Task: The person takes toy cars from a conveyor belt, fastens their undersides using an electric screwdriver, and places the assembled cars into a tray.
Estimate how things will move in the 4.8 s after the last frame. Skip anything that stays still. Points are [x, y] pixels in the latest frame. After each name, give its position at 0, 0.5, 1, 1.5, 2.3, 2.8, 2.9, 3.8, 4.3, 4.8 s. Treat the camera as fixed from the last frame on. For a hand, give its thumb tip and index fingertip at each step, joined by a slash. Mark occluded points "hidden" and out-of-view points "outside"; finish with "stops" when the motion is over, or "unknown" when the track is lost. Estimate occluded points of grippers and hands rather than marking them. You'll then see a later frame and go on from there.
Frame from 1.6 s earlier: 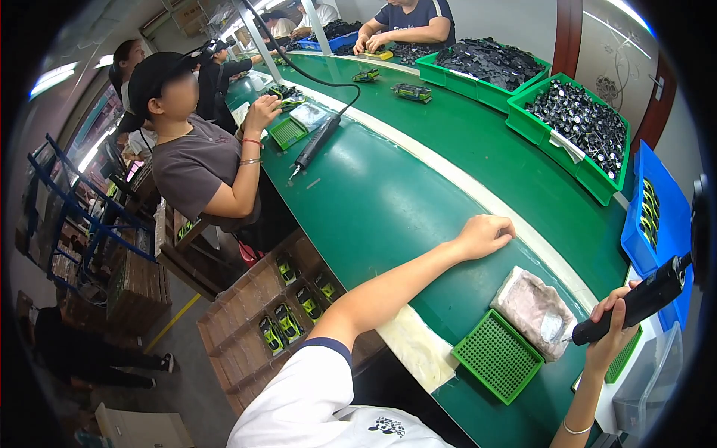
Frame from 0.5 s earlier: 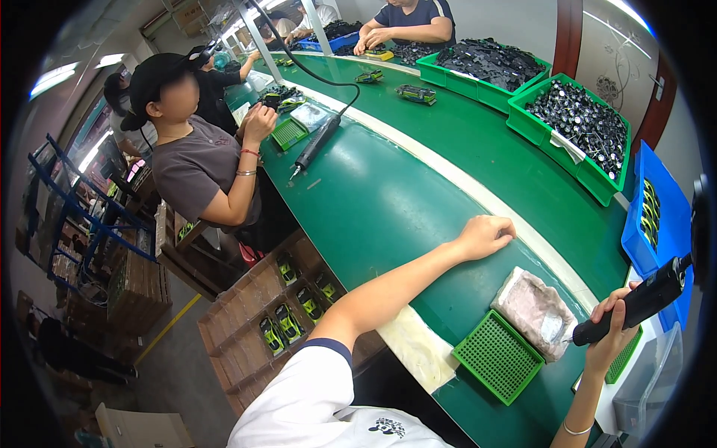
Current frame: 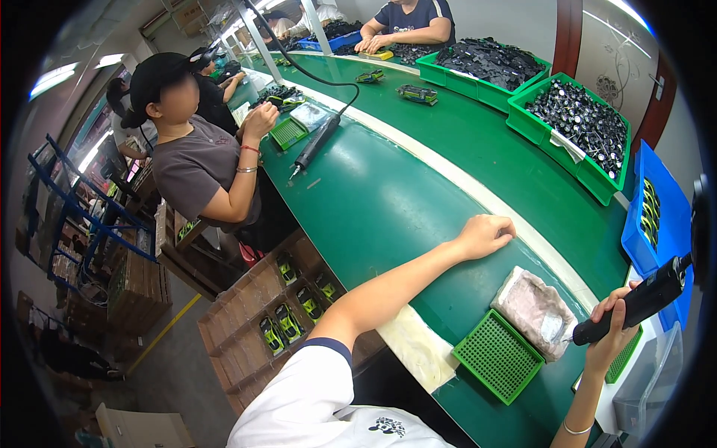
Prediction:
black electric screwdriver: [633, 305] [633, 304] [634, 307] [634, 317] [611, 398] [585, 404] [583, 397] [587, 398] [646, 376] [664, 349]
left hand: [509, 236]/[510, 234] [509, 236]/[510, 234] [406, 137]/[409, 137] [271, 120]/[268, 122] [261, 114]/[257, 112] [414, 184]/[415, 179] [461, 222]/[463, 215] [519, 237]/[521, 233] stops
right hand: [622, 299]/[631, 281] [623, 299]/[630, 281] [624, 301]/[633, 281] [632, 308]/[641, 288] [616, 439]/[631, 370] [578, 425]/[586, 385] [584, 416]/[590, 374] [566, 408]/[591, 368] [649, 391]/[665, 339] unknown

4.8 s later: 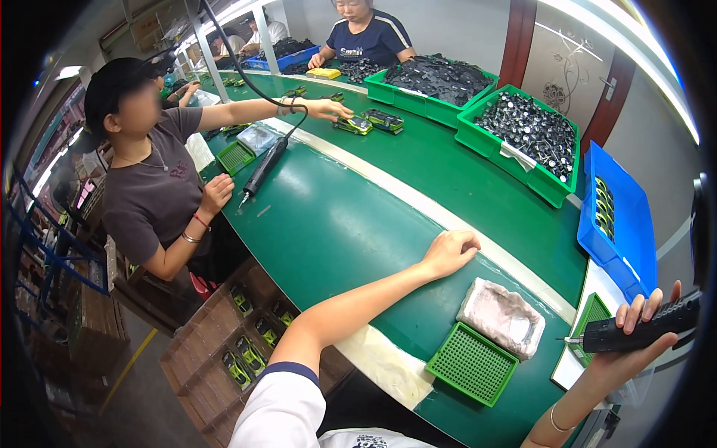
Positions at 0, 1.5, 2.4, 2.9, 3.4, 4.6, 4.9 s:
black electric screwdriver: [639, 328] [653, 328] [632, 289] [597, 339] [589, 337] [612, 297] [611, 300]
green and black toy car: [353, 124] [393, 123] [533, 306] [529, 318] stops
left hand: [473, 251]/[473, 248] [390, 132]/[385, 118] [486, 327]/[506, 312] stops

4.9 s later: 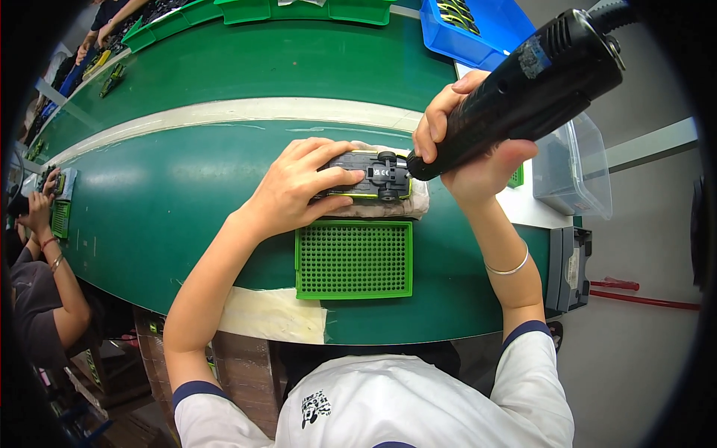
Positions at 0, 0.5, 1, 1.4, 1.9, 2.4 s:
black electric screwdriver: [518, 99] [514, 171] [506, 172] [419, 28] [322, 35] [320, 41]
green and black toy car: [362, 176] [361, 173] [351, 172] [349, 178] stops
left hand: [344, 200]/[357, 174] [341, 197]/[355, 173] [304, 201]/[296, 163] [309, 199]/[296, 172] [310, 198]/[297, 171] [309, 203]/[300, 172]
right hand: [545, 159]/[451, 84] [539, 259]/[451, 159] [531, 264]/[443, 161] [513, 102]/[336, 26] [332, 101]/[280, 77] [327, 131]/[273, 90]

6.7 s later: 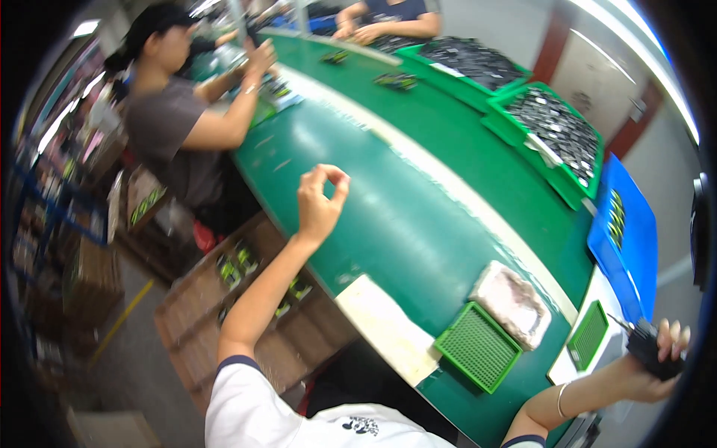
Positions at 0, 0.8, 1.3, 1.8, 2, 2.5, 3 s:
black electric screwdriver: [652, 347] [656, 363] [652, 363] [649, 355] [645, 342] [642, 332] [648, 352]
green and black toy car: [395, 81] [395, 81] [395, 81] [395, 81] [398, 89] [397, 87] [528, 216]
left hand: [346, 178]/[339, 178] [478, 219]/[472, 215] [473, 203]/[468, 199] [392, 101]/[386, 87] [388, 95]/[381, 81] [389, 98]/[384, 86] [477, 232]/[495, 215]

